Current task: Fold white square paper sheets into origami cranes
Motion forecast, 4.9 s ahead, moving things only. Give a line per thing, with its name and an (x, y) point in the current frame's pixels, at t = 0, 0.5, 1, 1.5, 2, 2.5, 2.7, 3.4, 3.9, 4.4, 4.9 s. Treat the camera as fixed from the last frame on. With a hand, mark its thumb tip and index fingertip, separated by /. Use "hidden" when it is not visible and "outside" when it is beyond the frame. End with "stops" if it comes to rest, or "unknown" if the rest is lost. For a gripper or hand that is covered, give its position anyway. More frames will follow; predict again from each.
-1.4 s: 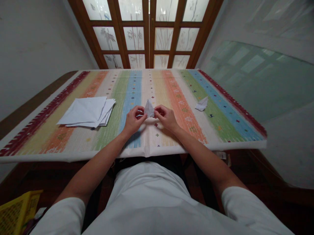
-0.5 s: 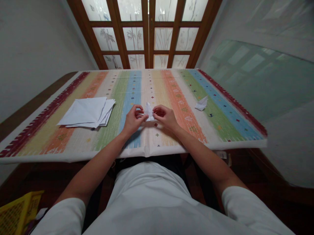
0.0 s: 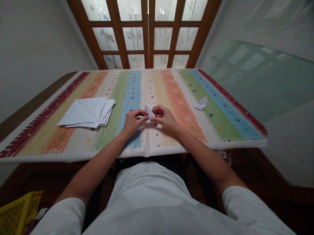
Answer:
left hand: (149, 117)/(147, 115) (152, 122)/(148, 115) (153, 124)/(150, 118) (153, 125)/(151, 119) (153, 124)/(151, 119) (153, 125)/(152, 118) (152, 124)/(151, 116) (152, 117)/(148, 118) (146, 113)/(142, 114) (144, 114)/(143, 106) (144, 112)/(140, 113)
right hand: (149, 120)/(152, 113) (150, 115)/(148, 107) (153, 111)/(154, 111) (155, 113)/(155, 114) (154, 113)/(154, 113) (155, 112)/(155, 115) (154, 111)/(156, 114) (153, 113)/(155, 113) (153, 113)/(155, 112) (151, 115)/(153, 115) (151, 116)/(155, 115)

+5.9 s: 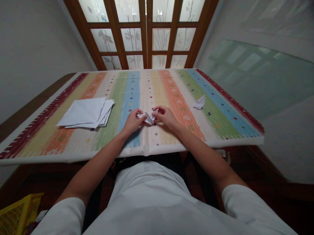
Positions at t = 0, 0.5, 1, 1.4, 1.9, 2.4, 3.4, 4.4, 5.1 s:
white origami crane: (149, 117) (149, 118) (148, 116) (149, 116) (150, 114) (150, 114) (151, 111) (152, 109) (197, 99)
left hand: (146, 116)/(142, 116) (145, 115)/(143, 113) (146, 113)/(143, 114) (147, 115)/(145, 113) (148, 116)/(147, 112) (147, 115)/(146, 111) (148, 117)/(144, 110) (142, 111)/(142, 108) (145, 126)/(147, 124)
right hand: (150, 115)/(153, 112) (152, 115)/(148, 108) (150, 115)/(150, 114) (150, 115)/(152, 114) (153, 111)/(154, 110) (153, 111)/(155, 110) (158, 107)/(159, 106) (160, 108)/(161, 104) (198, 98)/(199, 99)

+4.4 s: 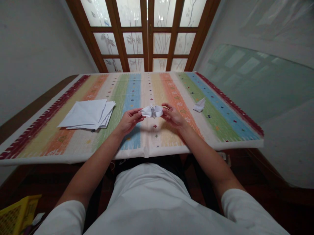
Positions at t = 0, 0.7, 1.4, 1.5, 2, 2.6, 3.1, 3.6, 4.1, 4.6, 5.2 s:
white origami crane: (153, 112) (195, 103) (206, 111) stops
white square paper sheet: (85, 113) (85, 113) (85, 113) (85, 113) (87, 110) (90, 108) (152, 124) (159, 122) (160, 122) (159, 123) (158, 125)
left hand: (143, 113)/(143, 110) (145, 127)/(147, 126) unknown
right hand: (161, 110)/(161, 106) (198, 101)/(199, 102) (212, 113)/(212, 111) (217, 112)/(218, 108) (183, 110)/(180, 111) (167, 125)/(163, 125) (173, 132)/(164, 129) (174, 126)/(174, 128) (174, 125)/(179, 130) (173, 123)/(172, 117) (169, 137)/(166, 130)

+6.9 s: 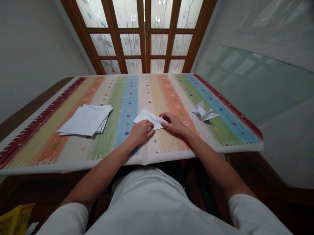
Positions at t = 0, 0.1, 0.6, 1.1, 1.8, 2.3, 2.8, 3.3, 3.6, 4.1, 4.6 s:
white square paper sheet: (151, 120) (151, 121) (154, 117) (151, 116) (148, 117) (154, 119) (160, 128) (160, 130) (162, 130) (163, 130) (157, 123)
left hand: (153, 130)/(152, 129) (154, 131)/(152, 129) (150, 123)/(151, 123) (145, 116)/(142, 113) (145, 120)/(137, 104) (151, 126)/(151, 123) (151, 132)/(153, 127) (154, 131)/(161, 121) (154, 132)/(163, 124) (155, 135)/(162, 126) (151, 126)/(149, 125)
right hand: (161, 124)/(158, 118) (162, 124)/(158, 119) (165, 118)/(162, 111) unknown

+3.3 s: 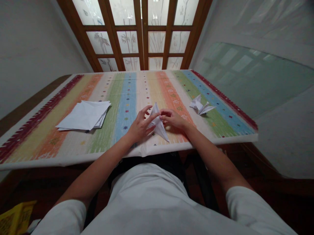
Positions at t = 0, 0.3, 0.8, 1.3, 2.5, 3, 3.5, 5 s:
white square paper sheet: (158, 124) (160, 125) (161, 124) (155, 118) (152, 118) (155, 122) stops
left hand: (153, 125)/(159, 115) (153, 127)/(161, 118) (154, 130)/(160, 121) (149, 120)/(147, 120) (147, 124)/(149, 115) (148, 126)/(153, 126) (153, 129)/(152, 127) (151, 125)/(155, 114)
right hand: (158, 120)/(159, 119) (157, 119)/(157, 119) (158, 117)/(158, 113) (163, 112)/(164, 117) (163, 121)/(153, 118) (159, 129)/(159, 128) (158, 124)/(159, 124) (158, 120)/(156, 118)

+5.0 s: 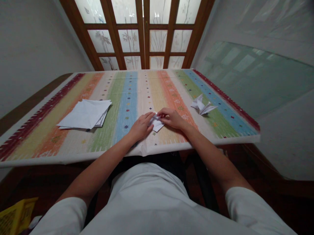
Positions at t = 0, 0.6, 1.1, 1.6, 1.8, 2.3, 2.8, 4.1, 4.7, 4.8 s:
left hand: (152, 125)/(156, 114) (151, 125)/(154, 121) (151, 127)/(154, 121) (151, 124)/(154, 120) (151, 123)/(152, 120) (153, 128)/(154, 124) (153, 124)/(153, 123) (150, 122)/(153, 117) (155, 131)/(155, 120) (155, 131)/(155, 120)
right hand: (159, 119)/(157, 118) (160, 119)/(157, 116) (160, 123)/(156, 107) (159, 127)/(158, 123) (159, 127)/(161, 123) (159, 123)/(161, 124) (158, 123)/(158, 120) (159, 119)/(160, 118) (161, 117)/(161, 117) (160, 116)/(161, 118)

